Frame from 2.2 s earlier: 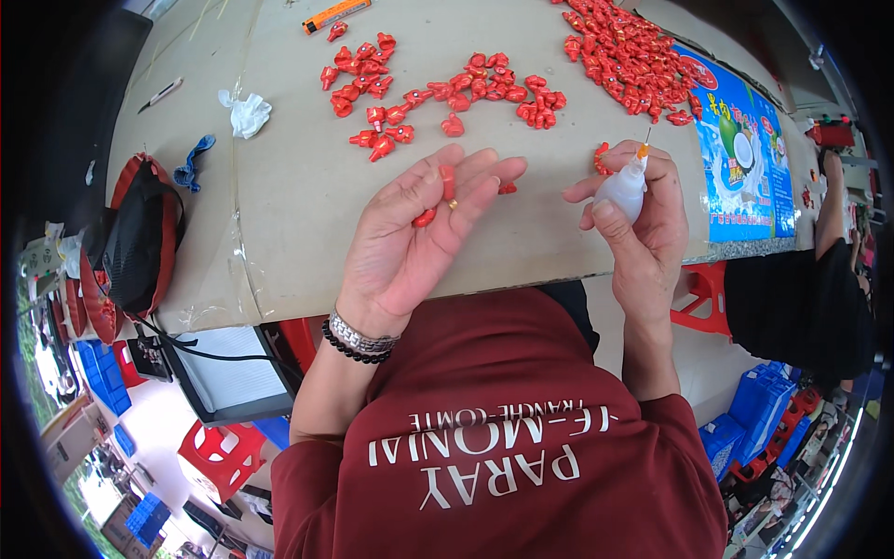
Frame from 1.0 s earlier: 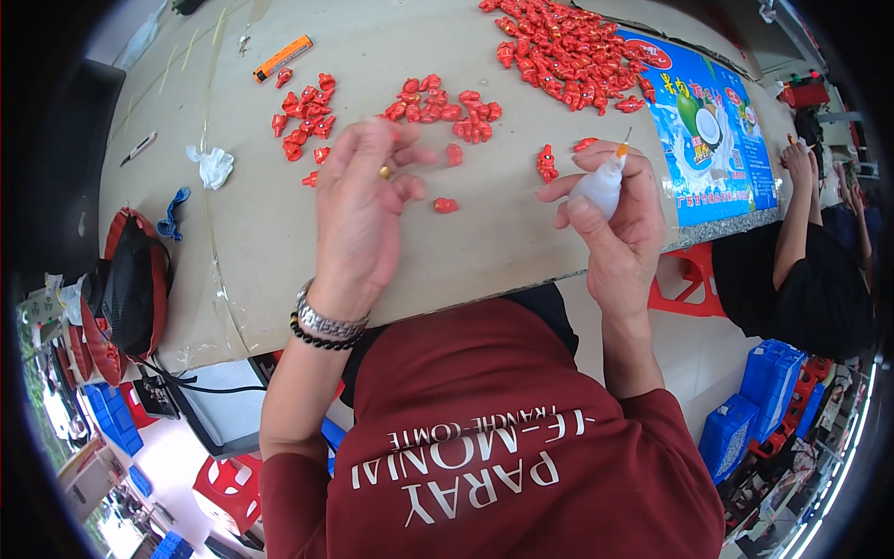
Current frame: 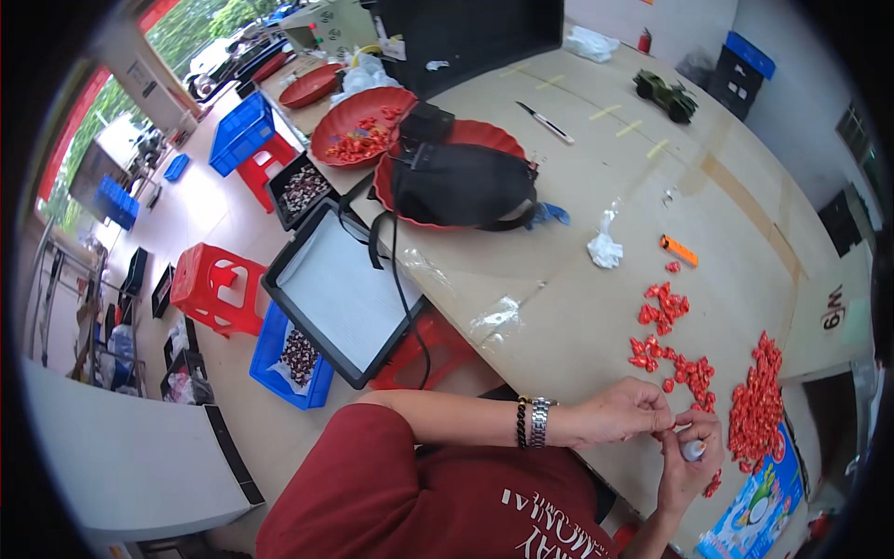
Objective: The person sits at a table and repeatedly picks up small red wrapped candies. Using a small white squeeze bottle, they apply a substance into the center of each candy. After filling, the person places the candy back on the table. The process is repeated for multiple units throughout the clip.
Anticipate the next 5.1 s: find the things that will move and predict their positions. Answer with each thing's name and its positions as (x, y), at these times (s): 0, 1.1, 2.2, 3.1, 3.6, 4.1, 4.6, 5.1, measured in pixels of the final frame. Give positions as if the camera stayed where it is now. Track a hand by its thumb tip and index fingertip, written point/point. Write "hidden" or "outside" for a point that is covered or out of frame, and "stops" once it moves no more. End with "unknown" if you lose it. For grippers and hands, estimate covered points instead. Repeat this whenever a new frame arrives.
small white squeeze bottle with orange tip: (693, 450) (699, 456) (691, 459) (708, 467) (689, 468) (683, 469) (676, 465) (675, 464)
round hollow red candy piece: hidden hidden hidden (687, 407) (664, 423) (646, 425) stops
left hand: (673, 414)/(662, 424) (368, 120)/(377, 130) (342, 86)/(353, 98) (688, 405)/(695, 401) (662, 409)/(671, 422) (646, 404)/(646, 432) stops
right hand: (665, 433)/(685, 442) (672, 437)/(688, 442) (666, 440)/(682, 445) (697, 463)/(718, 446) (679, 474)/(703, 467) (669, 476)/(694, 472) (667, 471)/(689, 466) (666, 472)/(688, 465)

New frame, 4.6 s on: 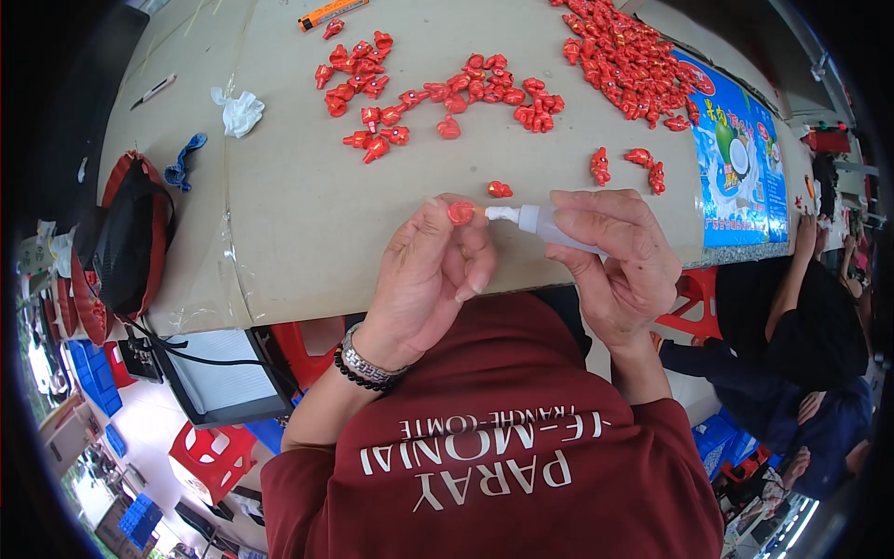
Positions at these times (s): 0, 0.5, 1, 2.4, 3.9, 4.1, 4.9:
small white squeeze bottle with orange tip: (552, 225) (551, 224) (558, 224) (548, 228) (553, 230) (554, 233) (622, 141)
round hollow red candy piece: (460, 212) (463, 213) (463, 210) (457, 214) (449, 211) (447, 211) (436, 214)
left hand: (433, 197)/(472, 217) (434, 196)/(474, 218) (432, 195)/(474, 215) (429, 201)/(472, 209) (442, 216)/(440, 193) (443, 218)/(437, 193) (418, 219)/(427, 203)
right hand: (551, 239)/(569, 214) (552, 238)/(567, 215) (561, 239)/(573, 219) (551, 240)/(564, 223) (558, 246)/(571, 226) (550, 253)/(573, 234) (586, 153)/(595, 123)

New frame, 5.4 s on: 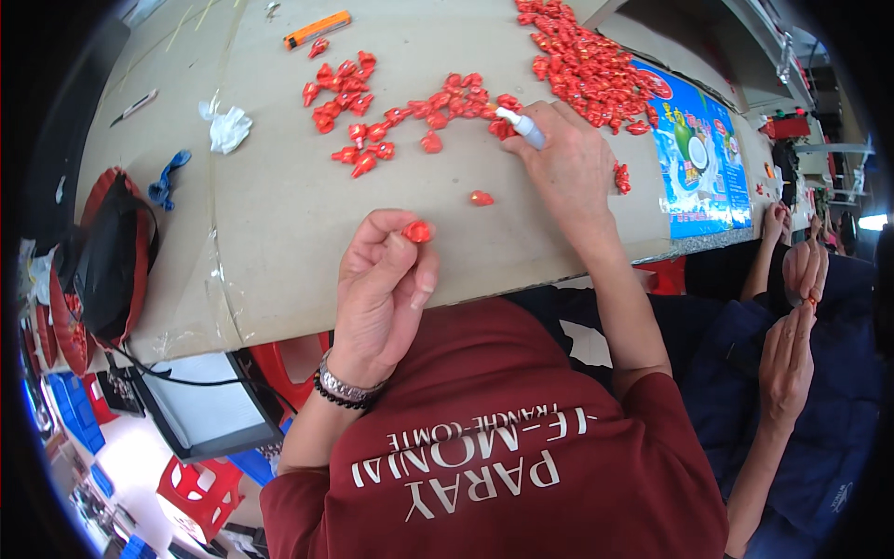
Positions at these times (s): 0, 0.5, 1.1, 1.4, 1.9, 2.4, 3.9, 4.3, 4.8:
small white squeeze bottle with orange tip: (528, 130) (562, 183) (541, 195) (534, 195) (532, 213) (518, 232) (492, 239) (523, 240) (518, 239)
round hollow red candy piece: (418, 232) (430, 225) (438, 225) (446, 224) (451, 225) (449, 234) (426, 247) (457, 246) (455, 243)
red candy piece with gold markings: (507, 133) (495, 188) (480, 202) (476, 206) (470, 222) (462, 236) (446, 243) (474, 243) (468, 240)
left hand: (396, 233)/(412, 222) (405, 222)/(425, 222) (422, 225)/(433, 219) (437, 229)/(441, 220) (437, 229)/(444, 226) (438, 239)/(440, 243) (418, 250)/(419, 243) (446, 252)/(444, 251) (449, 246)/(447, 251)
right hand: (511, 140)/(529, 120) (510, 182)/(504, 170) (487, 210)/(486, 185) (484, 211)/(478, 187) (477, 226)/(476, 206) (462, 245)/(461, 220) (449, 257)/(460, 233) (470, 254)/(477, 238) (464, 254)/(475, 235)

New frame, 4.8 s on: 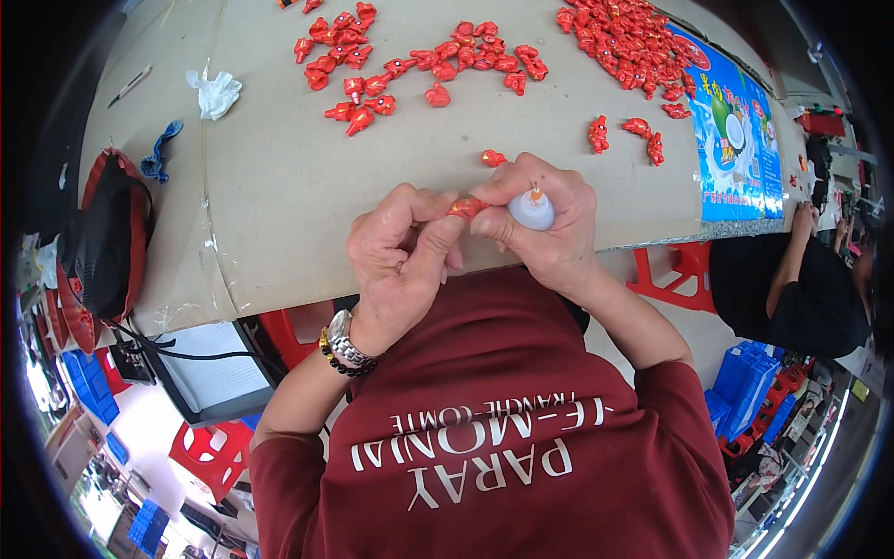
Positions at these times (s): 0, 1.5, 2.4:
small white squeeze bottle with orange tip: (532, 208) (653, 171) (701, 168)
round hollow red candy piece: (461, 210) (574, 130) (669, 137)
red candy piece with gold markings: (475, 207) (597, 138) (679, 143)
left hand: (453, 213)/(451, 218) (446, 197)/(418, 165) (418, 112)/(384, 84)
right hand: (470, 222)/(483, 201) (599, 152)/(608, 133) (678, 150)/(693, 138)

